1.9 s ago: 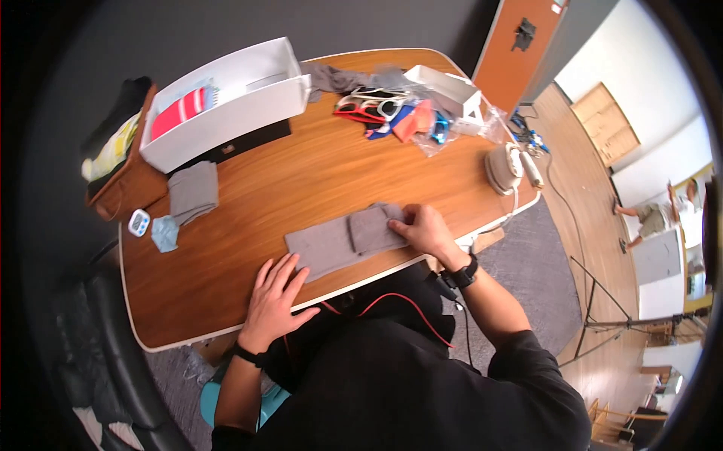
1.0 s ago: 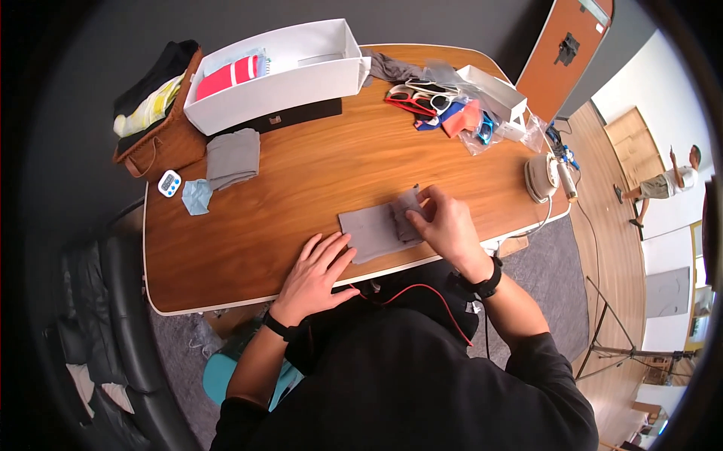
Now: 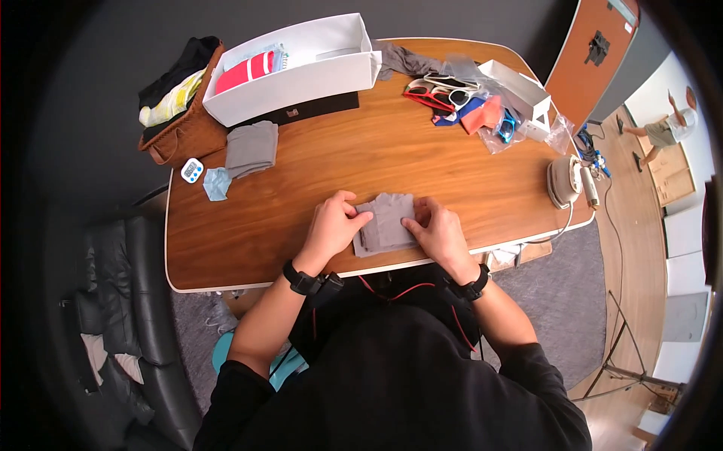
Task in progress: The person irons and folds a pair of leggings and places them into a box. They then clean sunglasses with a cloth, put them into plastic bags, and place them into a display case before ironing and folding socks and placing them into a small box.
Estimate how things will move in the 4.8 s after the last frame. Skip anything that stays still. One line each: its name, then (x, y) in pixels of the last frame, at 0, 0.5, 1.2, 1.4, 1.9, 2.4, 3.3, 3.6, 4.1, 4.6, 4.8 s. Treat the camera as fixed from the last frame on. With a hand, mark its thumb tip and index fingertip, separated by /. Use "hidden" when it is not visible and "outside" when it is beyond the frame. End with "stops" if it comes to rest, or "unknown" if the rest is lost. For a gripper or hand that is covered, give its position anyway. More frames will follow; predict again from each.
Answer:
folded gray leggings: (385, 223) (382, 222) (368, 230) (364, 230) (357, 233) (357, 234) (276, 199) (245, 144) (253, 146) (247, 143) (247, 143)
left hand: (365, 214)/(351, 198) (371, 214)/(367, 196) (356, 227)/(343, 206) (353, 225)/(343, 204) (341, 235)/(332, 206) (373, 287)/(356, 224) (257, 194)/(264, 184) (230, 135)/(236, 140) (233, 136)/(225, 138) (264, 190)/(254, 156) (319, 266)/(305, 232)
right hand: (405, 222)/(417, 206) (402, 223)/(415, 206) (386, 238)/(386, 219) (381, 243)/(379, 222) (375, 257)/(366, 226) (373, 287)/(362, 234) (286, 181)/(296, 193) (254, 129)/(267, 145) (267, 127)/(284, 140) (350, 173)/(360, 171) (413, 90)/(416, 86)

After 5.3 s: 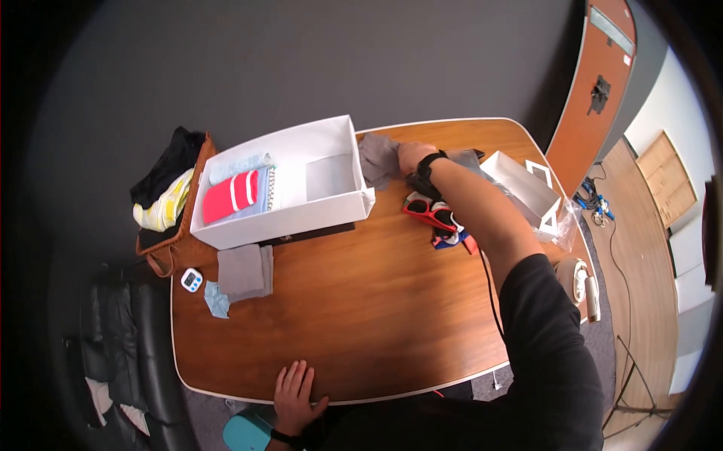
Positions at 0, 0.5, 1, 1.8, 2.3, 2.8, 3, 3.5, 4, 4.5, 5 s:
gray footed leggings: (383, 157) (397, 144) (433, 87) (411, 354) (381, 355) (394, 344) (389, 345) (363, 375) (368, 387) (354, 400) (305, 386)
left hand: (327, 396)/(311, 370) (324, 395)/(311, 370) (324, 394)/(311, 371) (364, 392)/(366, 359) (334, 379)/(314, 346) (323, 371)/(321, 358) (320, 373)/(318, 363) (331, 359)/(323, 345) (349, 382)/(331, 340) (318, 364)/(319, 361) (243, 343)/(253, 347)
right hand: (405, 171)/(407, 158) (406, 123)/(410, 120) (446, 26)/(446, 26) (460, 289)/(443, 284) (449, 337)/(451, 325) (367, 375)/(364, 361) (357, 375)/(354, 360) (342, 359)/(338, 352) (371, 348)/(365, 343) (370, 330)/(364, 331) (322, 353)/(319, 343)

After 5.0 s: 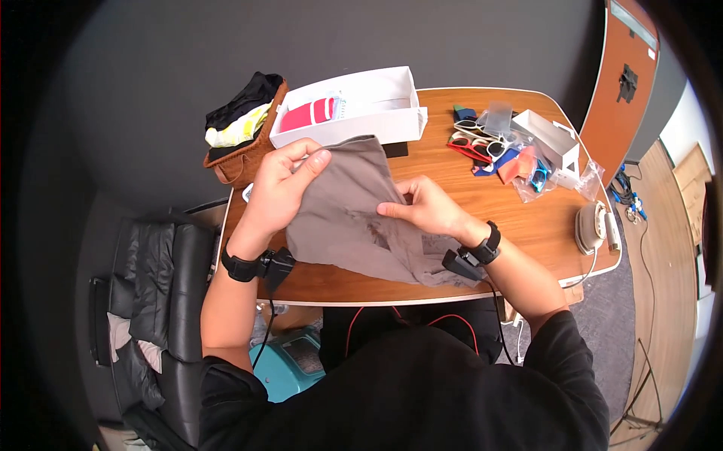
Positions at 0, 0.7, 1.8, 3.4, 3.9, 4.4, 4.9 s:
gray footed leggings: (359, 223) (354, 228) (380, 275) (501, 21) (290, 118) (339, 143) (364, 163)
left hand: (326, 154)/(328, 169) (298, 188)/(302, 191) (273, 262)/(279, 264) unknown
right hand: (377, 210)/(374, 209) (406, 234)/(403, 236) (420, 290)/(418, 266) (577, 222)/(583, 228) (379, 260)/(392, 192) (490, 216)/(489, 217) (579, 151)/(579, 151)

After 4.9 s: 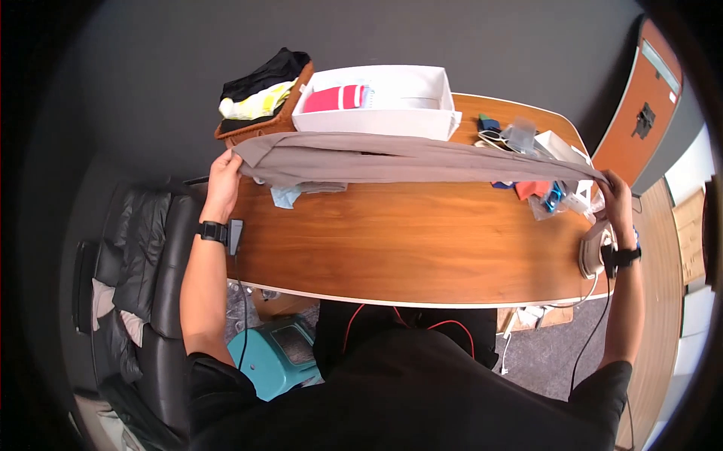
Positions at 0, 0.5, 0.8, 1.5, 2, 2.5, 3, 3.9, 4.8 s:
gray footed leggings: (395, 159) (380, 251) (375, 251) (394, 241) (396, 236) (382, 259) (374, 266) (352, 268) (341, 251)
left hand: (243, 156)/(253, 149) (261, 266)/(274, 258) (259, 259)/(266, 245) (283, 217)/(280, 212) (297, 272)/(289, 255) (263, 275)/(262, 271) (286, 241)/(281, 236) (313, 281)/(289, 253) (285, 237)/(280, 219)
right hand: (597, 181)/(596, 181) (555, 258)/(549, 238) (560, 260)/(557, 252) (575, 268)/(575, 266) (560, 292)/(558, 283) (569, 286)/(568, 278) (549, 281)/(548, 266) (357, 247)/(365, 244) (364, 202)/(362, 197)

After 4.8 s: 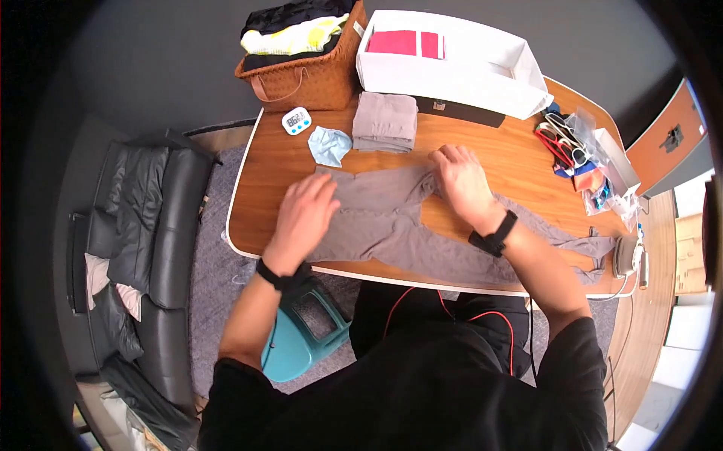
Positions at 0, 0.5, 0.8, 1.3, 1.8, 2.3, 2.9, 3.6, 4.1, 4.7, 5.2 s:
gray footed leggings: (411, 228) (406, 223) (423, 230) (400, 226) (405, 230) (424, 209) (495, 233) (511, 240) (490, 225) (499, 233) (469, 223)
left hand: (337, 206)/(331, 183) (316, 189)/(316, 170) (353, 237)/(344, 207) (338, 261)/(305, 207) (341, 252)/(326, 197) (304, 252)/(308, 178) (351, 227)/(360, 177) (430, 272)/(434, 237) (434, 270)/(438, 238) (462, 280)/(462, 263) (456, 279)/(454, 261)
right hand: (441, 172)/(438, 165) (438, 261)/(434, 228) (445, 273)/(442, 233) (494, 303)/(508, 255) (477, 291)/(491, 243) (465, 267)/(482, 217) (592, 265)/(593, 256) (608, 260)/(607, 260) (596, 267)/(600, 261) (585, 301)/(591, 290) (605, 289)/(603, 288)

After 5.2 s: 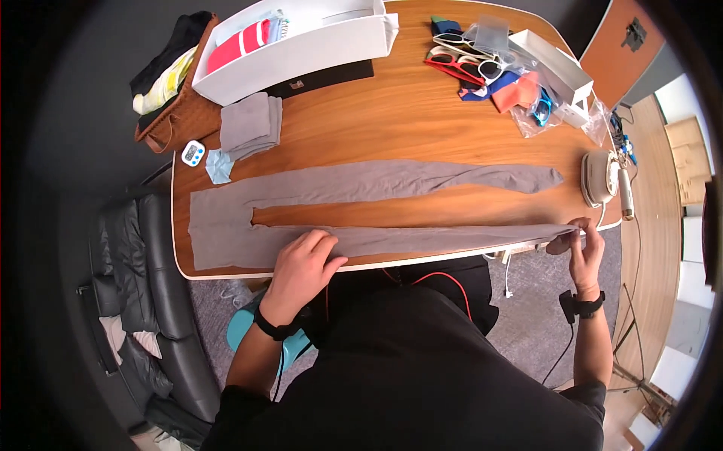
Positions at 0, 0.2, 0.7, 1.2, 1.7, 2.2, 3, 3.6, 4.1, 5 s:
gray footed leggings: (339, 197) (347, 202) (354, 197) (346, 199) (371, 195) (388, 196) (378, 195) (390, 197) (387, 195) (384, 191)
left hand: (343, 260)/(334, 242) (343, 259)/(332, 242) (345, 259)/(335, 239) (327, 250)/(318, 236) (332, 255)/(316, 228) (328, 256)/(315, 227) unknown
right hand: (572, 228)/(569, 228) (573, 218)/(569, 220) (563, 211)/(565, 209) (560, 211)/(562, 207) (561, 195)/(568, 198) (563, 214)/(569, 207) (575, 194)/(577, 186) (578, 188)/(577, 182) (573, 185)/(571, 179) (567, 147)/(567, 145)

